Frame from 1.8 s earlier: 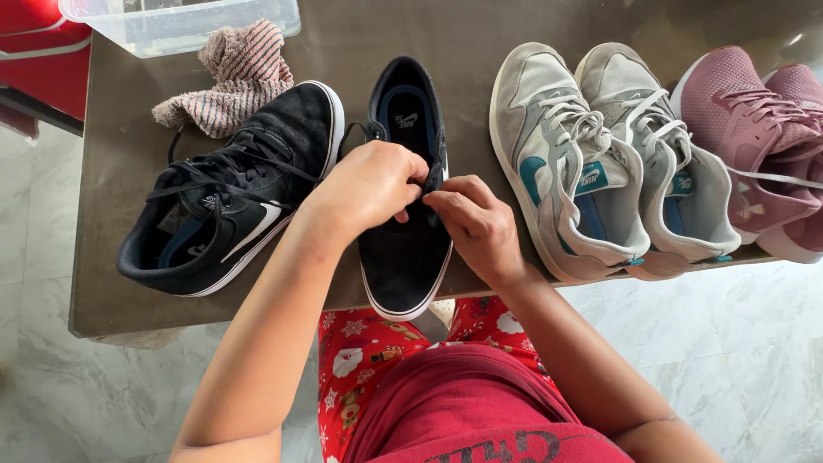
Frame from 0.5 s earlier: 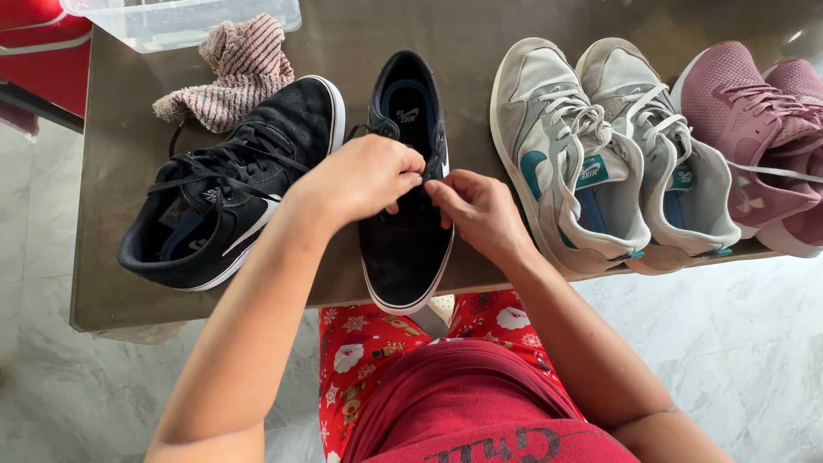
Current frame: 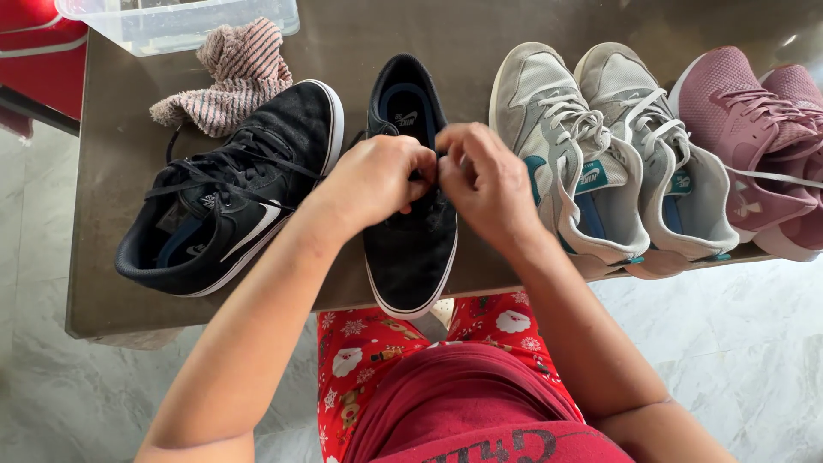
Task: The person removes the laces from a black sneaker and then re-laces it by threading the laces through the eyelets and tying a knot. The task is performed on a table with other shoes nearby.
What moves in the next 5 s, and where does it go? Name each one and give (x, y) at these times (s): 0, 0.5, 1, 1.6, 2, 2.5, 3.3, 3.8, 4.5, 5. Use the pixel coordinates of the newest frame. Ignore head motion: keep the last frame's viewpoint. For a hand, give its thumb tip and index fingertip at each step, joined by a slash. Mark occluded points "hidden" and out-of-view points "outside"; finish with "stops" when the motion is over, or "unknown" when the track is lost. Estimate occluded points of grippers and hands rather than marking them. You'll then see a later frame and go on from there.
black shoelace: (435, 174) (401, 198) (402, 200) (383, 187) (377, 194) (385, 192) (291, 190) (378, 218) (359, 252) (374, 235)
left hand: (421, 190)/(428, 185) (369, 163)/(366, 156) (364, 199)/(356, 191) (348, 175)/(339, 164) (356, 187)/(354, 177) (350, 197)/(343, 159) (56, 154)/(55, 113) (342, 204)/(353, 166) (360, 195)/(361, 173) (385, 183)/(369, 188)
right hand: (445, 170)/(444, 158) (468, 180)/(460, 155) (453, 215)/(448, 208) (414, 199)/(412, 196) (400, 204)/(396, 207) (438, 195)/(439, 199) (454, 235)/(451, 235) (404, 237)/(407, 220) (397, 219)/(398, 204) (408, 200)/(393, 195)

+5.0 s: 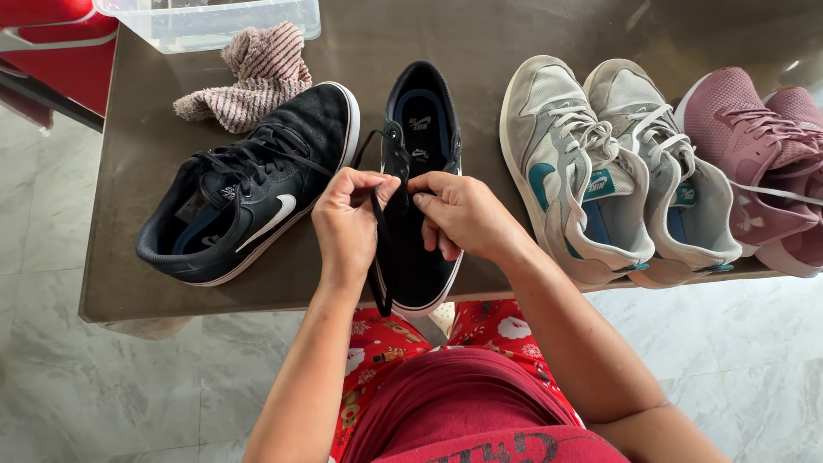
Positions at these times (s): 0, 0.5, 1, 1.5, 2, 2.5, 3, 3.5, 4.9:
black shoelace: (383, 231) (389, 224) (382, 225) (404, 199) (404, 192) (433, 180) (434, 183) (454, 145) (425, 186)
left hand: (396, 180)/(381, 185) (404, 187)/(389, 191) (392, 191)/(390, 182) (376, 293)/(400, 287) (404, 229)/(371, 173) (402, 221)/(396, 185) (405, 231)/(390, 184) (418, 248)/(386, 188) (408, 207)/(369, 141)
right hand: (419, 198)/(403, 193) (419, 198)/(405, 201) (412, 186)/(408, 190) (413, 187)/(412, 190) (415, 194)/(415, 188) (468, 152)/(469, 154) (473, 156)/(458, 137) (568, 43)/(567, 57) (456, 199)/(443, 184)

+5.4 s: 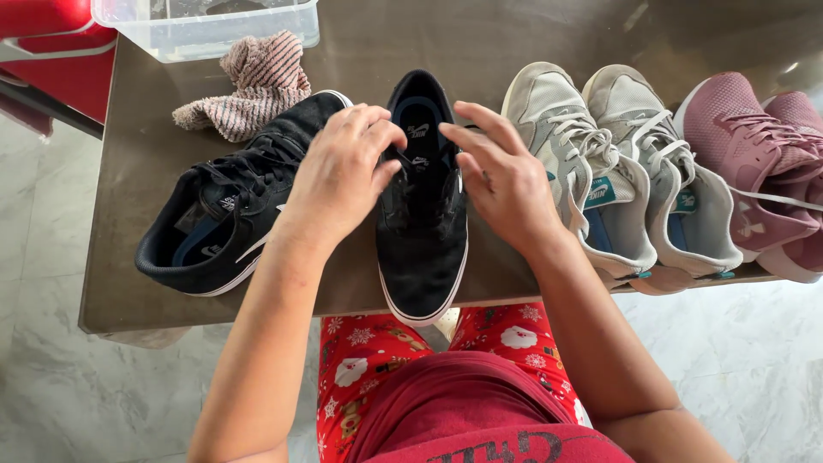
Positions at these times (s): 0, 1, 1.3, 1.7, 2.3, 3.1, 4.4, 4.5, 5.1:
black shoelace: (422, 199) (422, 199) (422, 199) (422, 199) (388, 222) (499, 189) (296, 184) (303, 186) (408, 184)
left hand: (395, 164)/(398, 140) (404, 162)/(417, 141) (419, 157)/(414, 146) (439, 142)/(423, 127) (424, 150)/(417, 118) (416, 163)/(427, 158) (108, 147)/(162, 131) (101, 149)/(158, 137) (426, 203)/(437, 183)
right hand: (465, 159)/(452, 134) (459, 193)/(454, 179) (439, 199)/(436, 169) (449, 206)/(443, 168) (409, 237)/(393, 216) (614, 199)/(608, 188) (418, 193)/(411, 179) (409, 196)/(409, 184) (434, 206)/(435, 199)

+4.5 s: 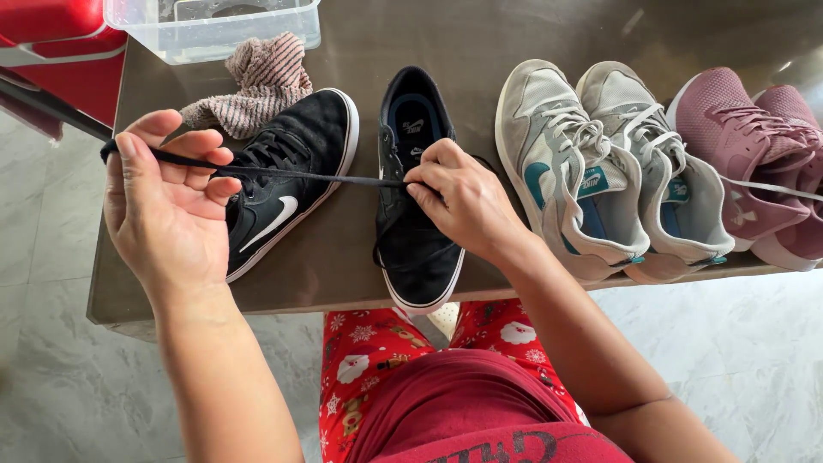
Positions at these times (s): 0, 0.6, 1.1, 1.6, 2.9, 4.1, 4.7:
black shoelace: (309, 176) (410, 176) (428, 192) (343, 169) (405, 225) (476, 250) (444, 200)
left hand: (116, 142)/(170, 132) (427, 197)/(438, 178) (400, 189)/(412, 182) (359, 192)/(358, 182) (282, 197)/(291, 208) (459, 232)/(455, 226) (437, 150)/(419, 133)
right hand: (411, 190)/(410, 178) (435, 200)/(436, 193) (442, 201)/(444, 199) (438, 214)/(437, 186) (517, 250)/(518, 248) (477, 240)/(475, 238) (423, 243)/(430, 237)

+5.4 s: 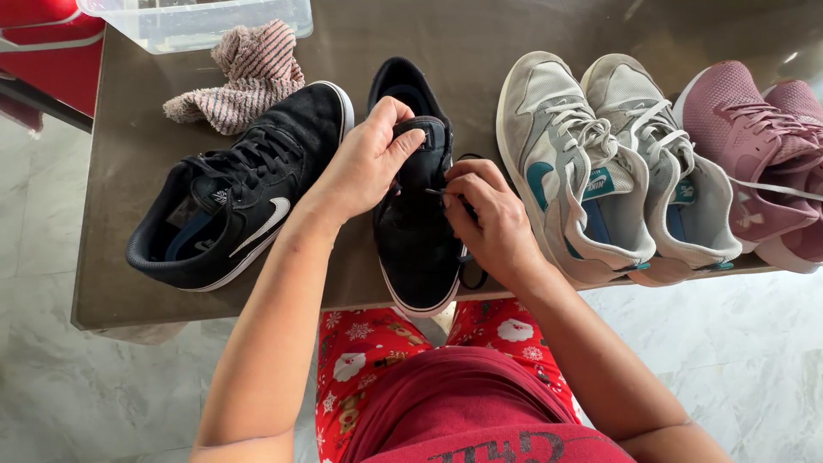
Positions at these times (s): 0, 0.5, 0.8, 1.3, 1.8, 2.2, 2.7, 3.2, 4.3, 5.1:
black shoelace: (437, 194) (438, 198) (431, 195) (432, 192) (426, 193) (417, 191) (403, 186) (407, 200) (412, 195) (410, 189)
left hand: (425, 129)/(413, 127) (425, 142)/(413, 136) (396, 186)/(402, 144) (408, 191)/(419, 147) (411, 194)/(407, 138) (397, 202)/(396, 182) (379, 183)/(367, 187) (381, 183)/(391, 153) (400, 177)/(377, 175) (394, 179)/(379, 182)
right hand: (449, 200)/(449, 192) (446, 207)/(446, 196) (444, 205)/(443, 189) (448, 203)/(445, 189) (440, 195)/(437, 184) (435, 195)/(434, 184) (453, 178)/(434, 161) (465, 169)/(441, 153) (465, 174)/(456, 156) (432, 190)/(434, 176)

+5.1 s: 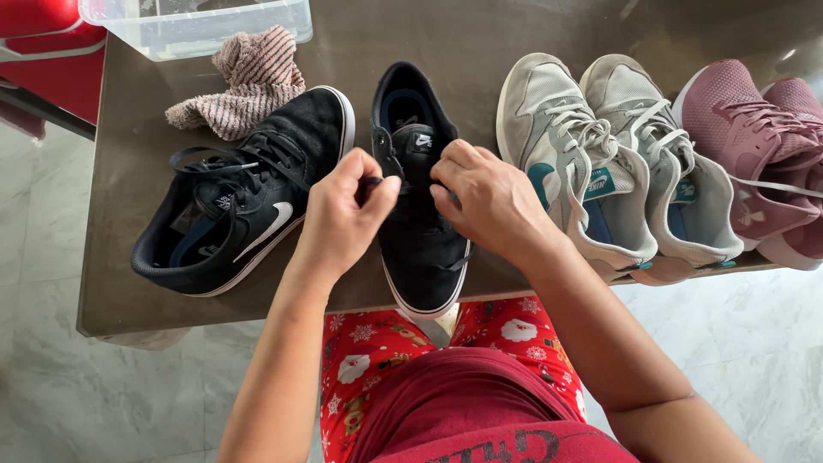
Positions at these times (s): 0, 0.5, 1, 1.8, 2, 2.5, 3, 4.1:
black sneaker with white sole: (419, 190) (423, 192) (422, 192) (423, 193) (428, 194) (432, 190) (436, 192) (436, 201)
black shoelace: (411, 192) (428, 192) (423, 196) (425, 201) (431, 201) (435, 198) (441, 199) (437, 206)
left hand: (396, 181)/(381, 184) (420, 193)/(416, 177) (407, 181)/(400, 176) (410, 193)/(410, 183) (411, 188)/(414, 183) (437, 133)/(445, 102) (430, 205)/(417, 190) (419, 196)/(423, 198)
right hand: (433, 192)/(435, 178) (442, 189)/(446, 178) (444, 184)/(442, 179) (437, 190)/(438, 182) (438, 190)/(441, 180) (453, 189)/(457, 184) (460, 198)/(460, 190) (448, 199)/(450, 190)

